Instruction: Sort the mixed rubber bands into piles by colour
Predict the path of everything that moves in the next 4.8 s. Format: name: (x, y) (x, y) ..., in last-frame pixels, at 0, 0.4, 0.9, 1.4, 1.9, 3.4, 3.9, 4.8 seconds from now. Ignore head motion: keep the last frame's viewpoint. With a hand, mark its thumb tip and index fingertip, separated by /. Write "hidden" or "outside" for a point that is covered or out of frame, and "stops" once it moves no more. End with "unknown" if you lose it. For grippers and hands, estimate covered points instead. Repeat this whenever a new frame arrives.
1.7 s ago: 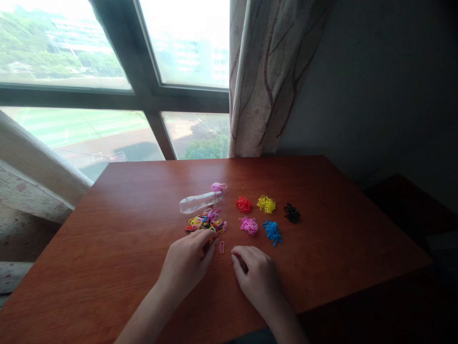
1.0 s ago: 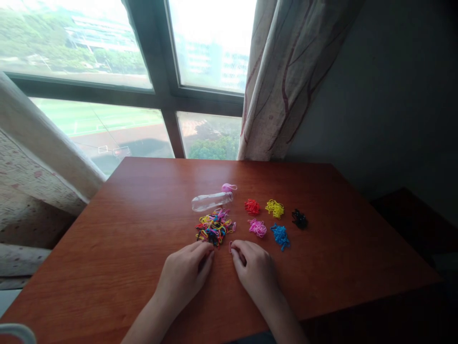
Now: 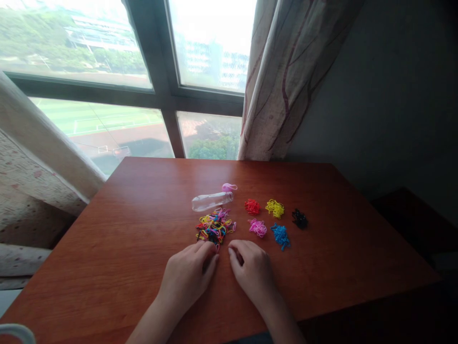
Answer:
pink rubber band: (216, 249) (213, 248) (213, 246) (214, 248) (249, 223) hidden hidden hidden
black rubber band: hidden hidden hidden hidden hidden (228, 227) (230, 231) (306, 219)
left hand: (214, 255)/(212, 258) (207, 250)/(208, 251) (209, 252)/(208, 251) (209, 253)/(209, 253) (244, 228)/(243, 231) (210, 251)/(212, 255) stops
right hand: (234, 249)/(229, 251) (234, 250)/(228, 253) (233, 250)/(229, 254) (234, 250)/(228, 252) (238, 256)/(234, 260) (234, 232)/(230, 228) (236, 233)/(230, 233) (310, 217)/(309, 217)

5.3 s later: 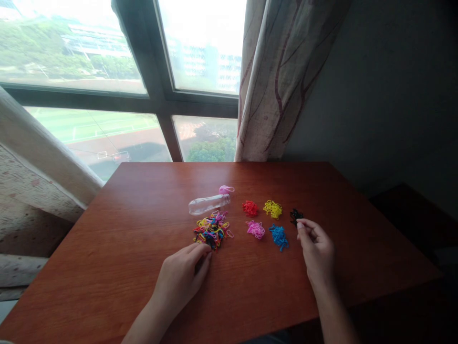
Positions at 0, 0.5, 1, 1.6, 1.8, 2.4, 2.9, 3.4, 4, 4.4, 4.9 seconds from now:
black rubber band: hidden hidden hidden hidden hidden (225, 246) (224, 245) (234, 248) (302, 221) hidden hidden
left hand: (207, 255)/(210, 256) (204, 252)/(208, 247) (205, 248)/(208, 240) (209, 256)/(216, 252) (209, 255)/(216, 246) (204, 254)/(209, 252) (205, 256)/(210, 254) (205, 256)/(209, 256) (206, 258)/(213, 258) (206, 260)/(213, 258) (220, 258)/(218, 261)
right hand: (300, 224)/(298, 221) (239, 255)/(231, 254) (238, 257)/(230, 257) (234, 258)/(224, 253) (229, 254)/(220, 241) (231, 252)/(226, 249) (231, 249)/(228, 251) (241, 254)/(236, 254) (305, 221)/(306, 220) (284, 233)/(281, 229) (243, 254)/(236, 254)

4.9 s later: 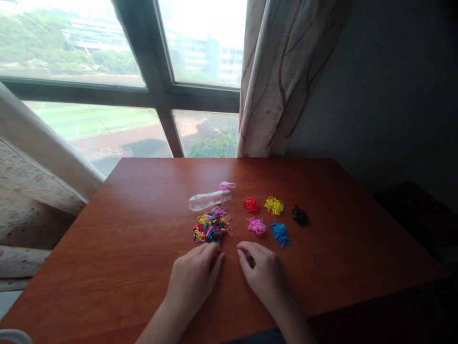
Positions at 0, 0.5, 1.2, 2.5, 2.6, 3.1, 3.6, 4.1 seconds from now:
red rubber band: (221, 249) (223, 247) (247, 201) hidden hidden hidden hidden hidden
pink rubber band: hidden hidden hidden (230, 230) (230, 230) (236, 232) (261, 228) hidden
left hand: (220, 254)/(218, 257) (218, 252)/(217, 255) (242, 206)/(241, 209) (210, 256)/(215, 256) stops
right hand: (243, 251)/(236, 250) (243, 251)/(236, 251) (243, 251)/(235, 251) (235, 238)/(234, 237) (235, 237)/(233, 237) (242, 238)/(239, 241) (266, 230)/(263, 231) (250, 243)/(244, 243)

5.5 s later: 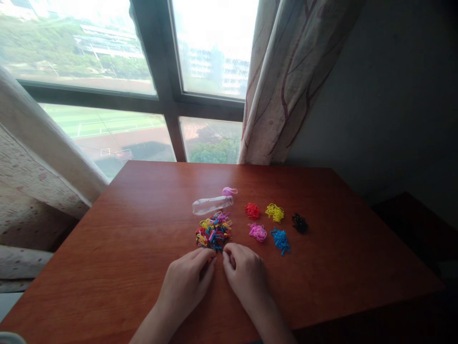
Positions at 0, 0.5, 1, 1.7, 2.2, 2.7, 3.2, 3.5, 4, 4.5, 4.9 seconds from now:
black rubber band: (223, 248) (225, 249) (225, 248) (277, 249) (303, 230) hidden hidden hidden hidden hidden hidden
pink rubber band: hidden hidden hidden (214, 245) (213, 245) (214, 245) (218, 245) (247, 233) (253, 226) hidden hidden
left hand: (212, 260)/(215, 261) (205, 245)/(207, 240) (206, 244)/(207, 242) (209, 253)/(211, 252) (207, 252)/(209, 251) (208, 252)/(210, 253) (212, 251)/(213, 250) (238, 237)/(239, 239) (249, 228)/(247, 229) (206, 247)/(208, 245) (205, 253)/(209, 250)
right hand: (229, 254)/(225, 257) (231, 254)/(226, 257) (231, 253)/(226, 256) (281, 255)/(278, 255) (306, 235)/(305, 236) (263, 255)/(257, 255) (239, 263)/(233, 266) (241, 263)/(237, 271) (241, 264)/(238, 271) (239, 261)/(233, 264) (237, 259)/(233, 262)

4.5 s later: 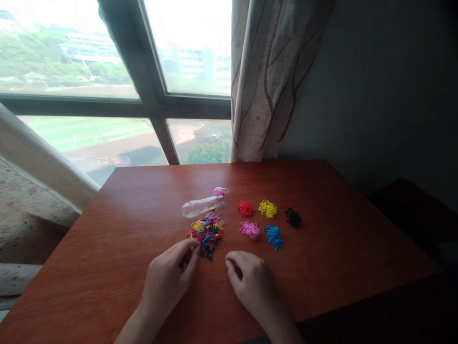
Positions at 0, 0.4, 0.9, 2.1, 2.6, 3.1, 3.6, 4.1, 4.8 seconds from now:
black rubber band: hidden hidden (215, 250) (243, 244) (300, 224) (291, 223) hidden hidden hidden
left hand: (196, 251)/(199, 248) (196, 257)/(201, 253) (198, 259)/(202, 258) (198, 260)/(203, 261) (199, 260)/(202, 262) (199, 260)/(203, 260) (202, 256)/(206, 252) (196, 257)/(201, 253) (189, 256)/(194, 251)
right hand: (232, 262)/(226, 266) (230, 259)/(226, 264) (222, 257)/(216, 255) (248, 250)/(246, 253) (304, 228)/(304, 230) (294, 228)/(294, 228) (242, 252)/(237, 254) (240, 253)/(235, 256) (239, 255)/(234, 257)

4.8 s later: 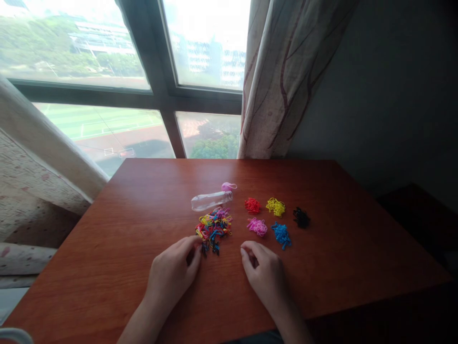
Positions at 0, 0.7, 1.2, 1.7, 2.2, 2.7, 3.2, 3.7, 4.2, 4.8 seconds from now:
blue rubber band: hidden (206, 244) (207, 244) (208, 244) (249, 237) (287, 236) hidden hidden hidden hidden
black rubber band: (204, 251) (204, 251) (204, 251) (204, 251) (204, 251) (204, 251) (204, 251) (204, 251) (204, 253) (220, 259)
left hand: (197, 248)/(201, 244) (199, 249)/(203, 245) (200, 248)/(203, 246) (201, 250)/(202, 250) (238, 239)/(239, 241) (283, 232)/(281, 235) (239, 243)/(243, 245) (202, 261)/(202, 259) (203, 255)/(204, 257) (214, 263)/(221, 262)
right hand: (246, 250)/(240, 251) (246, 250)/(240, 251) (246, 250)/(240, 251) (246, 250)/(241, 251) (246, 254)/(241, 258) (249, 264)/(245, 267) (246, 255)/(240, 259) (245, 253)/(238, 256) (245, 253)/(238, 256) (238, 259)/(233, 259)

